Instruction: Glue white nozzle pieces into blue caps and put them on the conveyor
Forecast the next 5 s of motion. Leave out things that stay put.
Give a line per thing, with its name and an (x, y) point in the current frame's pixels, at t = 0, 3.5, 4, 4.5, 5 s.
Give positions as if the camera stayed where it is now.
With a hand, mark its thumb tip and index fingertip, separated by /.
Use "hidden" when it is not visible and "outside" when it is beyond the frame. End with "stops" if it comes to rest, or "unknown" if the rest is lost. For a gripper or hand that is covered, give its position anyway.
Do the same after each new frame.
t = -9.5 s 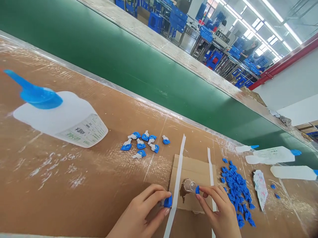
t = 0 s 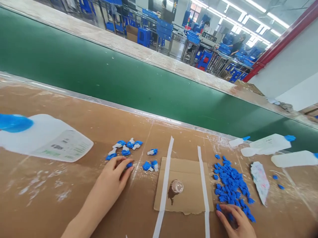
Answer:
blue piece with white nozzle: (129, 165) (149, 165) stops
blue piece with white nozzle: hidden (124, 151) (127, 168) (132, 180) (137, 194)
small blue cap: hidden hidden hidden (226, 217) (219, 213)
left hand: (129, 165)/(133, 161) (141, 170)/(146, 163) (133, 165)/(128, 165) unknown

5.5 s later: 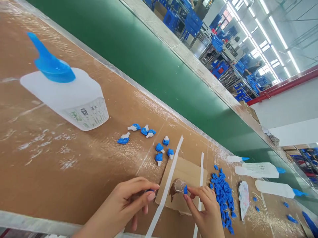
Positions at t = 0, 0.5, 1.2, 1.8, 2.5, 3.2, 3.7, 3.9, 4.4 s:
blue piece with white nozzle: (153, 192) (149, 196) (155, 196) (159, 203) (158, 205) (169, 220) (170, 226) (169, 227) (177, 232)
small blue cap: (185, 190) (180, 215) (180, 215) (180, 215) (178, 217) (188, 235) outside outside (196, 237)
left hand: (154, 192)/(160, 193) (155, 189)/(163, 197) (162, 198)/(165, 193) (162, 207)/(166, 199) (163, 211)/(166, 203) (174, 230)/(174, 220) (182, 231)/(173, 230) (184, 232)/(172, 232) (187, 234)/(179, 230)
right hand: (187, 194)/(185, 192) (188, 197)/(189, 190) (184, 225)/(187, 210) (179, 223)/(183, 210) (173, 226)/(176, 219) outside/(180, 237) outside outside/(179, 236) outside/(186, 229)

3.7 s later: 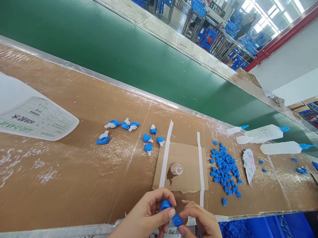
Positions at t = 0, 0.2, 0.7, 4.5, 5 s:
blue piece with white nozzle: (165, 206) (164, 208) (171, 210) (143, 144) (143, 144)
blue piece with white nozzle: (134, 126) (134, 126) (134, 126) (138, 127) (139, 131)
small blue cap: (177, 220) (177, 219) (183, 214) hidden hidden
small blue cap: (225, 202) (225, 202) (225, 202) hidden (208, 199)
left hand: (177, 208)/(173, 208) (179, 209)/(172, 210) (181, 211)/(177, 207) (146, 130)/(140, 128) (147, 136)/(142, 133)
right hand: (177, 225)/(176, 223) (180, 223)/(177, 213) (183, 216)/(183, 206) unknown

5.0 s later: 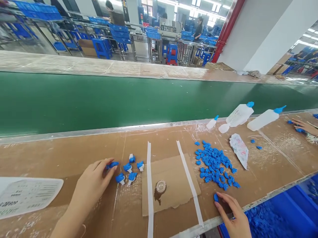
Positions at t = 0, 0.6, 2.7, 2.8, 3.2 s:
blue piece with white nozzle: (112, 165) (114, 208) (108, 194) (110, 188) (124, 175)
left hand: (116, 168)/(115, 165) (111, 204)/(117, 199) (110, 192)/(116, 189) (110, 188)/(117, 183) (87, 183)/(93, 178)
right hand: (218, 201)/(216, 194) (207, 198)/(209, 195) (200, 175)/(202, 171) (201, 175)/(201, 171) unknown

